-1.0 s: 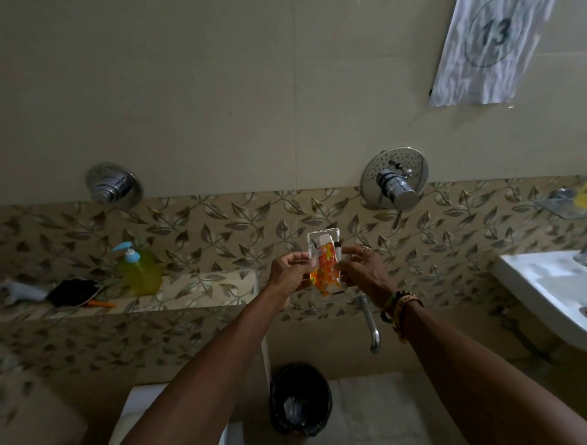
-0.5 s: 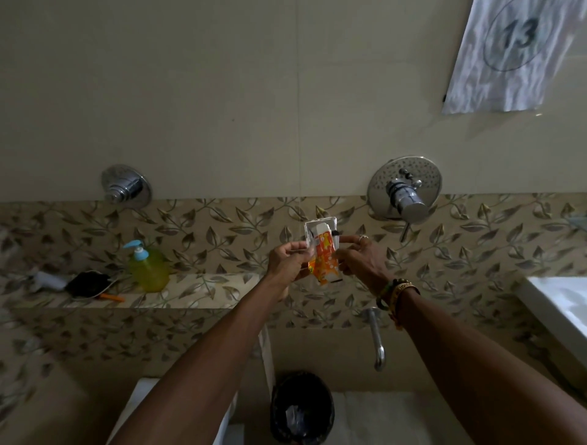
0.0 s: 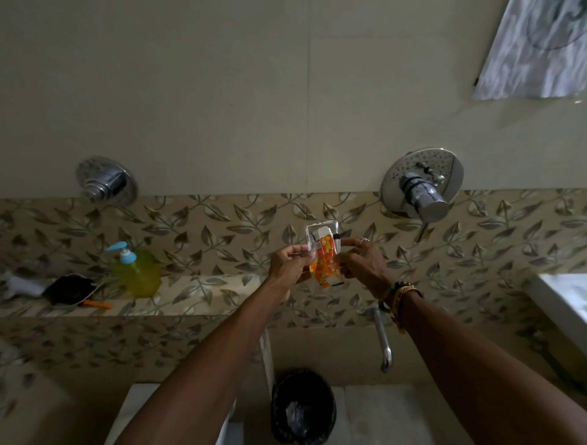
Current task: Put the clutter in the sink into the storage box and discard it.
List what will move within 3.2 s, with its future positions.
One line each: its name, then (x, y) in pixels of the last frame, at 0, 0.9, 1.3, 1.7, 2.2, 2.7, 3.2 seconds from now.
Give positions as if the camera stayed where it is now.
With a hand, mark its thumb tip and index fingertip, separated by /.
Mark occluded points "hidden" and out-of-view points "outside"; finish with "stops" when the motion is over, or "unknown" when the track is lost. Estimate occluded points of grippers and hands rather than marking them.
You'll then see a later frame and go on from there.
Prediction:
clear plastic box with orange wrappers: (325, 254) (308, 242) (304, 261) (301, 273) (300, 325) (300, 352) (303, 378)
left hand: (316, 254)/(311, 249) (301, 244)/(295, 240) (298, 260)/(293, 257) (295, 272)/(290, 268) (295, 323)/(291, 319) (293, 349)/(292, 346) (295, 378)/(295, 373)
right hand: (337, 257)/(334, 244) (319, 246)/(320, 245) (315, 265)/(317, 262) (308, 277)/(311, 277) (308, 331)/(311, 325) (306, 357)/(306, 355) (308, 384)/(308, 383)

